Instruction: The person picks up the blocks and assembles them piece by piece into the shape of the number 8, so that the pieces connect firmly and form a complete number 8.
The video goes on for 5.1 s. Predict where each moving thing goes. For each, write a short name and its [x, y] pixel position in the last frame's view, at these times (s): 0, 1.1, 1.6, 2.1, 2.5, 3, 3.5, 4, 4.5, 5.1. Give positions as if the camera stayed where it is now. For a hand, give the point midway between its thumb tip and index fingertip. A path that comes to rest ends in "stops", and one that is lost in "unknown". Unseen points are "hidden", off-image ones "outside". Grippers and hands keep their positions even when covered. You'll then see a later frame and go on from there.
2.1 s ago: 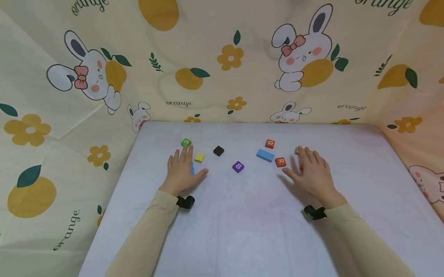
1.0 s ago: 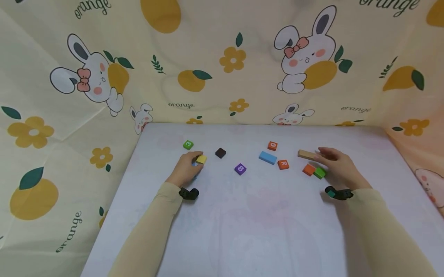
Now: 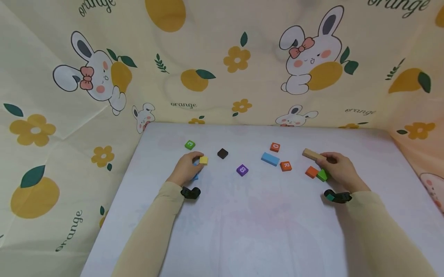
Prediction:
yellow square block: [204, 160] [224, 174] [224, 171] stops
long natural wood block: [314, 155] [244, 183] [243, 181] stops
left hand: [207, 160] [228, 174] [228, 172] [230, 171] [230, 171] [230, 171] [228, 161] [229, 151] [226, 155] [223, 157]
right hand: [323, 157] [254, 181] [252, 181] stops

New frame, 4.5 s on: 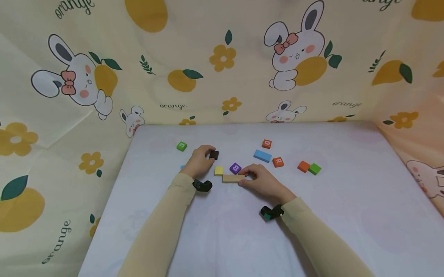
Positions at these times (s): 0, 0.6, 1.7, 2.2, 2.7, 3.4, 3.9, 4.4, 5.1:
dark brown square block: [214, 155] [210, 156] [221, 187] stops
left hand: [218, 154] [214, 156] [225, 188] stops
right hand: [242, 179] [243, 178] [243, 178] [243, 178] [243, 178] [243, 178] [245, 173] [239, 163] [244, 163]

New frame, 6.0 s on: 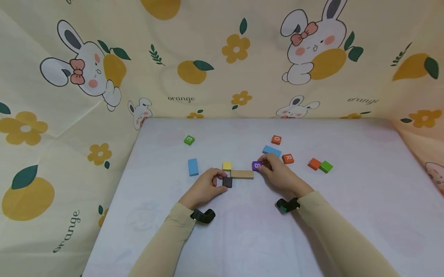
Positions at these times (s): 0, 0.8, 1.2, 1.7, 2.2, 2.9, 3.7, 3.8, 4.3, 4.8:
right hand: [263, 165] [261, 166] [261, 166] [261, 167] [261, 167] [264, 166] [293, 159] [293, 159] [293, 160] [291, 163]

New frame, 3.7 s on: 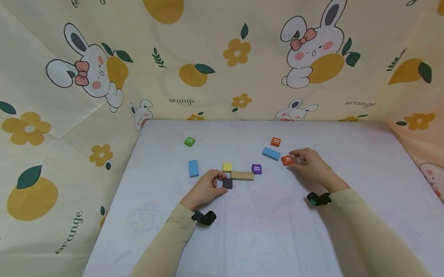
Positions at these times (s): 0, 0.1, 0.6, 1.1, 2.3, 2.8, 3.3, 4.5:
orange letter R block: [287, 160] [287, 160] [286, 161] [284, 163] [258, 185] stops
right hand: [292, 160] [292, 160] [292, 162] [290, 165] [264, 187] [263, 187] [263, 186] [298, 176]

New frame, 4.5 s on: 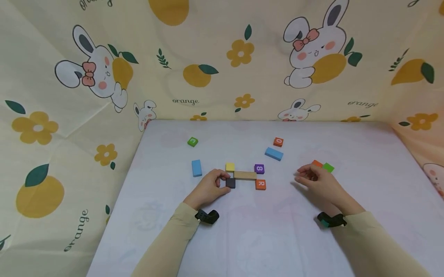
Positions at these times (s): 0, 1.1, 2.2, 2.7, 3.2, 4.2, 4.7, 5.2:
plain green square block: [328, 167] [327, 168] [268, 157] [264, 154] [262, 156] [258, 158] stops
right hand: [300, 176] [332, 169] [274, 159] [270, 155] [267, 155] [265, 157] stops

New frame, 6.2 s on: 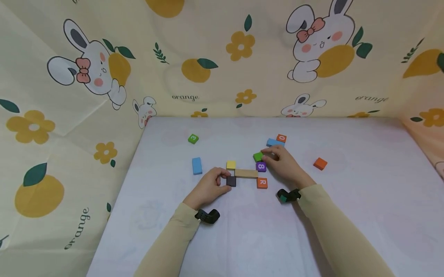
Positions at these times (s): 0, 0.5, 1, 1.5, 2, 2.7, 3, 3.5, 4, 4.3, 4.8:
right hand: [266, 155] [265, 156] [266, 155] [266, 155] [266, 155] [270, 158] [282, 161] [322, 160] [325, 164] [324, 164] [316, 159]

